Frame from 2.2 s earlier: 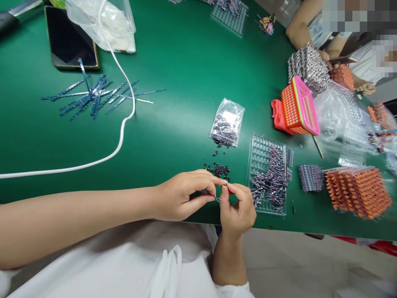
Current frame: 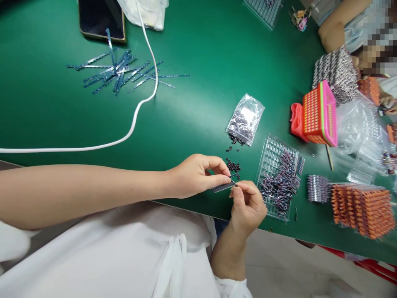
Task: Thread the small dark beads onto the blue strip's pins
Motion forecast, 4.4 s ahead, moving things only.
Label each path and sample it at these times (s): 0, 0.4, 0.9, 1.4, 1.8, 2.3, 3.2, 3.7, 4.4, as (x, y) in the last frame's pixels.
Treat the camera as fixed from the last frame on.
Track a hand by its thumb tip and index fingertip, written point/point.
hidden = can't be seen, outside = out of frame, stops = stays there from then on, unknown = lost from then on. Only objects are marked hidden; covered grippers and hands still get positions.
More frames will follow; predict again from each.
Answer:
blue strip with row of metal pins: (223, 187) (222, 188) (217, 194) (216, 195) (217, 194) (216, 195) (214, 198) stops
left hand: (230, 181)/(227, 182) (230, 181)/(227, 183) (230, 185)/(227, 183) (229, 185)/(225, 186) (229, 185)/(225, 186) (227, 186)/(223, 188) (226, 190)/(221, 192) (224, 189)/(219, 193) (223, 189)/(218, 194)
right hand: (235, 187)/(235, 187) (235, 187)/(236, 188) (234, 187)/(234, 189) (234, 188)/(233, 189) (233, 188)/(233, 188) (231, 189)/(232, 189) (228, 192)/(228, 191) (226, 191)/(226, 191) (225, 191)/(226, 190)

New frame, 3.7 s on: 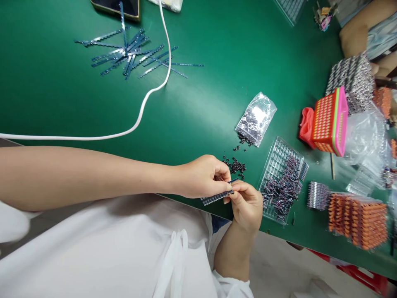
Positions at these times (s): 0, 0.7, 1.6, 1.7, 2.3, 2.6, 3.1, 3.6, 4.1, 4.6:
blue strip with row of metal pins: (216, 197) (216, 196) (227, 186) (227, 187) (227, 179) (225, 173) stops
short beaded metal pin: hidden hidden (238, 184) (237, 184) (280, 193) hidden hidden hidden hidden hidden
left hand: (231, 190)/(225, 193) (229, 189)/(223, 193) (234, 185)/(232, 185) (233, 184)/(231, 187) (236, 175)/(230, 177) (237, 168)/(230, 168) stops
right hand: (231, 191)/(230, 191) (230, 191)/(231, 190) (239, 186)/(238, 185) (239, 187)/(238, 186) (285, 202)/(285, 200) (281, 191)/(280, 189) (248, 184)/(246, 180) (247, 188)/(245, 181) (247, 190)/(246, 183) (243, 188)/(241, 182)

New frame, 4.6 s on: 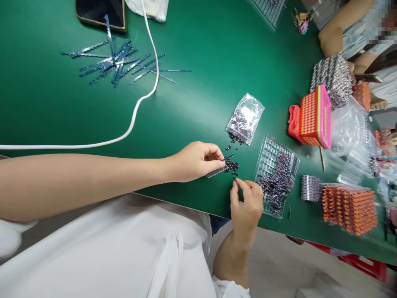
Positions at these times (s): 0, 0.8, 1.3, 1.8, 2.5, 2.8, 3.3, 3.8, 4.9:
blue strip with row of metal pins: (216, 171) (223, 185) (227, 187) (226, 189) (227, 187) (222, 185) (222, 187) (222, 187) (219, 191)
left hand: (226, 165)/(222, 167) (231, 182)/(230, 181) (231, 185)/(229, 186) (230, 187)/(230, 187) (228, 187)/(228, 189) (230, 180)/(228, 181) (230, 181)/(228, 180) (230, 181)/(228, 180) (227, 184)/(224, 185)
right hand: (237, 185)/(235, 180) (238, 182)/(236, 184) (235, 182)/(239, 181) (234, 184)/(237, 183) (232, 183)/(235, 180) (234, 184)/(234, 183) (236, 185)/(233, 184) (235, 185)/(234, 184) (232, 187)/(232, 187)

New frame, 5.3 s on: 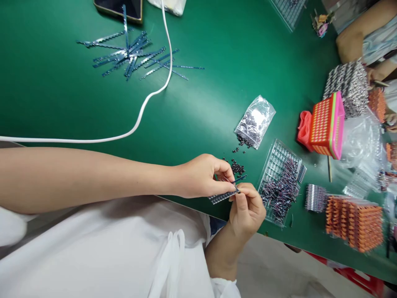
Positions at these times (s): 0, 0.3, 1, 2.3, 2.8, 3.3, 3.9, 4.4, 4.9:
blue strip with row of metal pins: (223, 197) (223, 196) (222, 197) (221, 197) (219, 194) (227, 188) (228, 182) (227, 174) (225, 174)
short beaded metal pin: hidden hidden hidden hidden hidden (236, 186) (263, 187) hidden hidden
left hand: (235, 189)/(230, 190) (234, 189)/(230, 190) (235, 191)/(229, 194) (229, 193)/(224, 200) (231, 188)/(225, 191) (231, 185)/(230, 186) (233, 179)/(230, 180) (233, 169)/(229, 171) (233, 168)/(229, 169)
right hand: (239, 192)/(237, 193) (238, 192)/(238, 192) (235, 195)/(234, 193) (229, 195)/(229, 194) (232, 190)/(232, 189) (237, 189)/(239, 189) (268, 199)/(267, 197) (269, 190)/(271, 185) (235, 184)/(233, 178)

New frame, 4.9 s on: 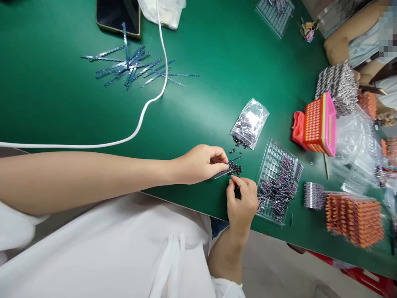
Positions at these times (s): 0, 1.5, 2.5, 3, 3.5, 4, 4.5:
blue strip with row of metal pins: (223, 173) (230, 192) (232, 188) (230, 187) (225, 188) stops
left hand: (229, 167)/(226, 169) (233, 190)/(234, 190) (231, 187)/(233, 188) (229, 185)/(230, 187) (233, 182)/(229, 182) (234, 184)/(231, 185) (233, 185)/(231, 186)
right hand: (233, 183)/(231, 177) (238, 188)/(242, 188) (233, 187)/(236, 186) (231, 187)/(232, 185) (238, 190)/(237, 190) stops

